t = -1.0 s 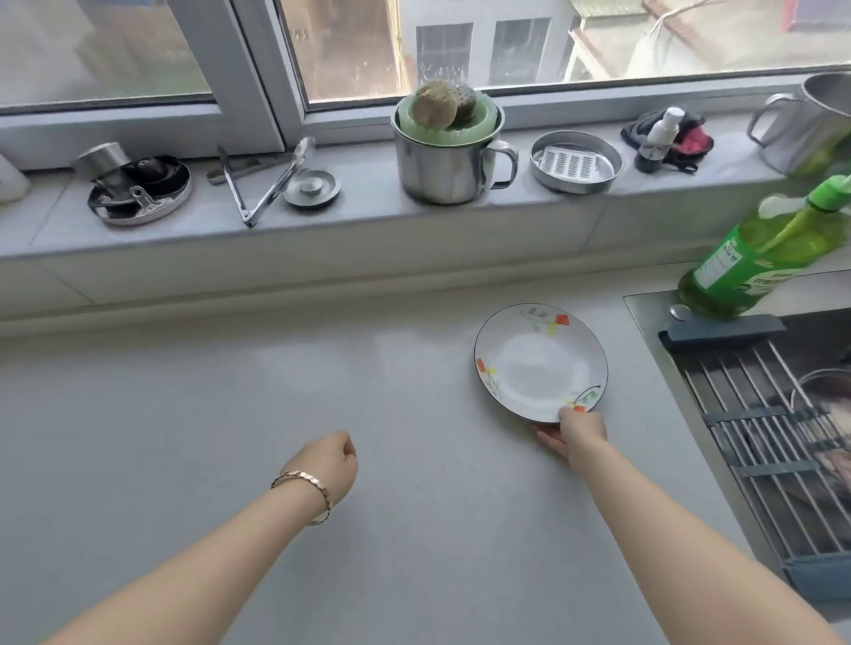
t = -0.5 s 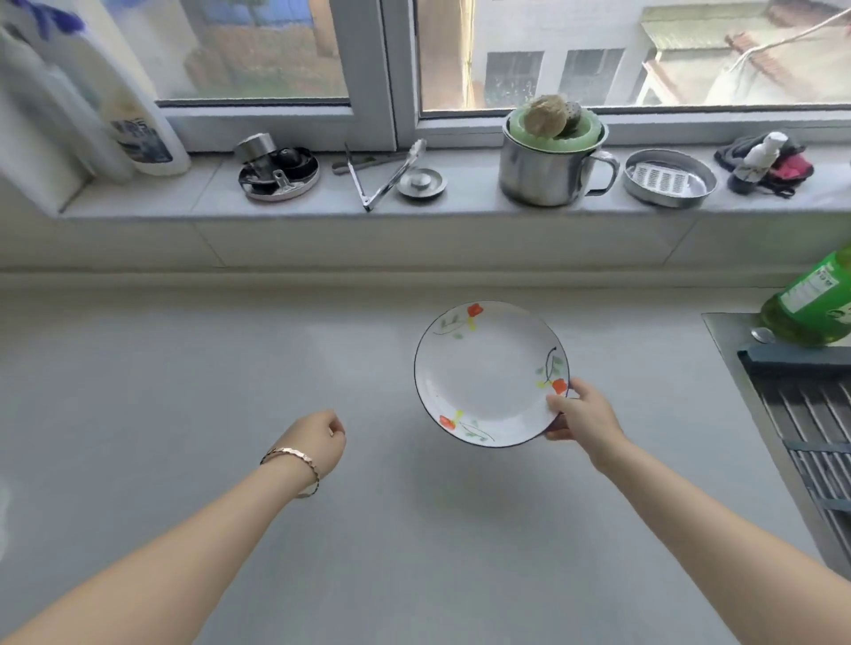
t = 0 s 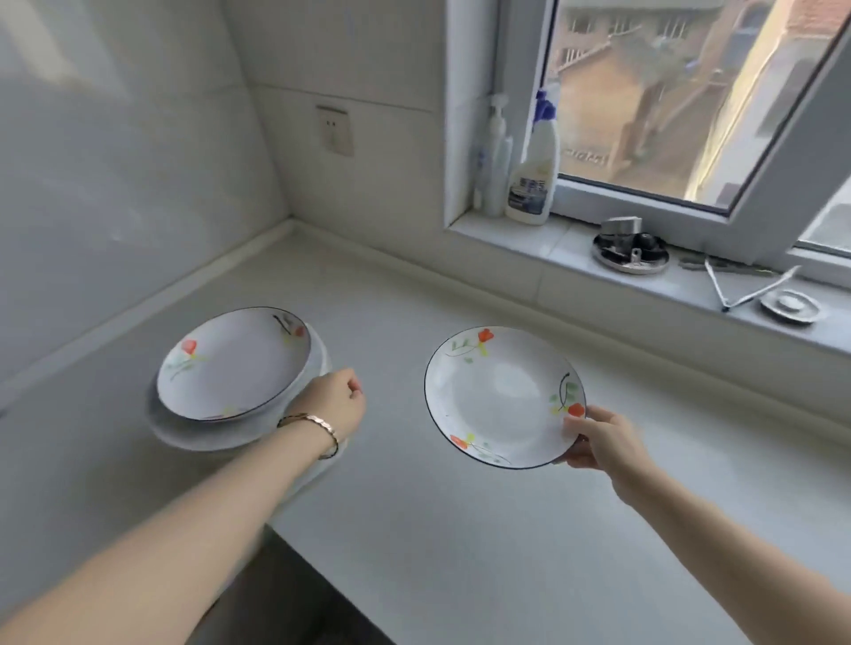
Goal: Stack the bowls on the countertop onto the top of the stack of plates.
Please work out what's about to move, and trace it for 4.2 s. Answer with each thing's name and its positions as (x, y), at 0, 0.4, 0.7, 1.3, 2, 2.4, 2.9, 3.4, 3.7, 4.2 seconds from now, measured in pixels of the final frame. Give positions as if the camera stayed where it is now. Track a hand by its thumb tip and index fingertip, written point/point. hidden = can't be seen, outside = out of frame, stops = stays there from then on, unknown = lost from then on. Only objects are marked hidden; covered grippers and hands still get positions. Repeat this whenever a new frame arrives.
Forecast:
white shallow bowl with orange flowers: (504, 396) (291, 344) (253, 361) (246, 364) (277, 377) (282, 357) (290, 285) (295, 222) (294, 205) (290, 204)
stack of plates: (246, 412) (246, 412) (246, 412) (246, 412) (271, 433) (276, 409) (283, 328) (292, 269) (293, 258) (290, 256)
left hand: (348, 390)/(357, 394) (126, 352)/(137, 352) (108, 378)/(123, 375) (135, 409)/(148, 406) (196, 483)/(195, 471) (206, 456)/(206, 443) (227, 369)/(230, 364) (247, 307)/(246, 303) (254, 297)/(256, 294) (256, 296)/(254, 291)
right hand: (563, 421)/(553, 416) (338, 355)/(331, 357) (302, 357)/(296, 360) (333, 351)/(332, 354) (332, 452)/(324, 451) (336, 428)/(322, 422) (330, 347)/(321, 338) (330, 280)/(330, 273) (331, 264)/(336, 259) (324, 278)/(327, 280)

